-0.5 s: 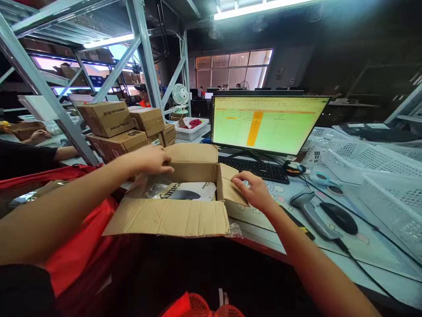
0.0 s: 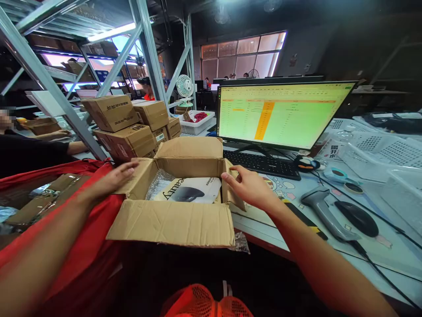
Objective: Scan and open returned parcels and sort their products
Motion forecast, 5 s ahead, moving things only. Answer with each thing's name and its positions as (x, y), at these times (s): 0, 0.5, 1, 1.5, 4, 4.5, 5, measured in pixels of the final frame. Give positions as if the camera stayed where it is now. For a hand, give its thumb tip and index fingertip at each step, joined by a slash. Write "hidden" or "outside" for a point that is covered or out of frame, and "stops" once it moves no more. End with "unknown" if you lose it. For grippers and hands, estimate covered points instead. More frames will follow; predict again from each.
open cardboard parcel box: (179, 194) (187, 195) (181, 161) (179, 175) (169, 178) (160, 178) (172, 180)
face mask packet: (190, 190) (190, 190) (190, 190) (174, 186) (283, 230) stops
round white tin: hidden hidden hidden hidden (162, 192) (247, 177) (257, 201)
right hand: (221, 174)/(228, 172) (226, 181)/(224, 167) (221, 164)/(222, 153) (170, 189)/(154, 172) (169, 196)/(171, 185) (241, 176)/(243, 160) (266, 197)/(263, 194)

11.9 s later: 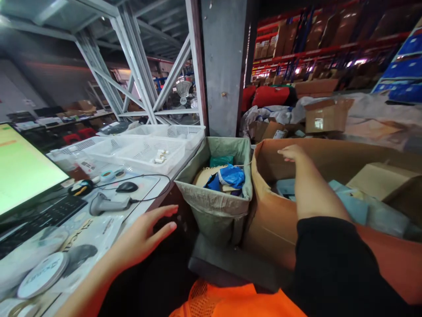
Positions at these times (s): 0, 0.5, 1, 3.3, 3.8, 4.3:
left hand: (175, 221)/(178, 208) outside unknown
right hand: (277, 148)/(283, 154) (160, 197)/(160, 190) (13, 280)/(18, 269) (108, 209)/(113, 199) (105, 212)/(114, 198) (106, 213)/(114, 199)

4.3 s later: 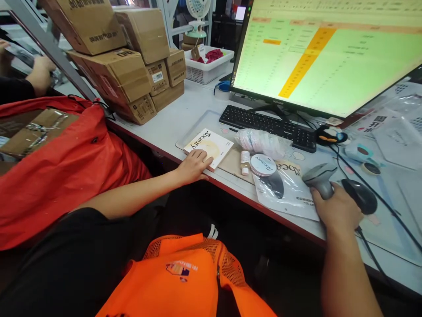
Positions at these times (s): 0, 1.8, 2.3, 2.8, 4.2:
clear plastic sleeve of round puffs: (264, 144) (264, 144) (264, 144) (252, 137) (206, 124)
round white tin: (263, 165) (263, 165) (263, 165) (245, 158) (185, 138)
gray barcode scanner: (321, 180) (329, 193) stops
black computer mouse: (360, 195) (355, 190) stops
right hand: (311, 186)/(329, 184) (346, 188)/(357, 181) (344, 189)/(355, 180) (352, 190)/(355, 182) (349, 189)/(354, 181)

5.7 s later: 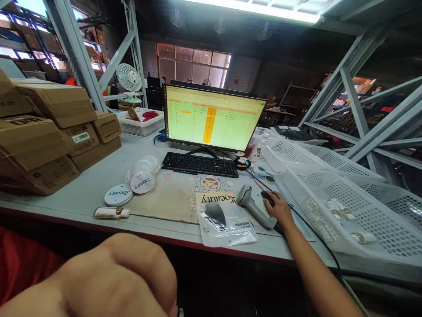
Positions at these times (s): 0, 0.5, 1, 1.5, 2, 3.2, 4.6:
face mask packet: (224, 218) (224, 218) (224, 218) (224, 218) (224, 218) (191, 202) (109, 173)
small white and gold bottle: (111, 213) (111, 213) (111, 213) (110, 213) (116, 209) (83, 183) (69, 186)

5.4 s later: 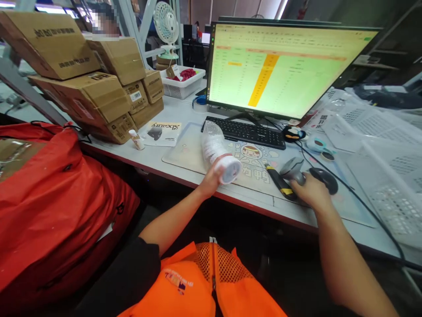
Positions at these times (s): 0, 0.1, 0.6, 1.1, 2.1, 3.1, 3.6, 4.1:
round white tin: (229, 169) (241, 176) (244, 176) (223, 162) (229, 172) stops
gray barcode scanner: (294, 173) (295, 172) (287, 184) (305, 173) hidden (317, 182) stops
black computer mouse: (324, 180) (324, 180) (324, 180) (324, 180) (324, 180) (324, 180) (335, 180) hidden
left hand: (223, 165)/(237, 158) (246, 178)/(246, 164) (236, 157)/(249, 168) (224, 153)/(225, 155) (233, 161)/(227, 166) (230, 161)/(227, 168) stops
right hand: (290, 179)/(298, 176) (291, 179)/(298, 177) (288, 196)/(289, 191) (300, 177)/(307, 175) (291, 154)/(290, 146) (333, 161)/(330, 156) (325, 179)/(327, 171) unknown

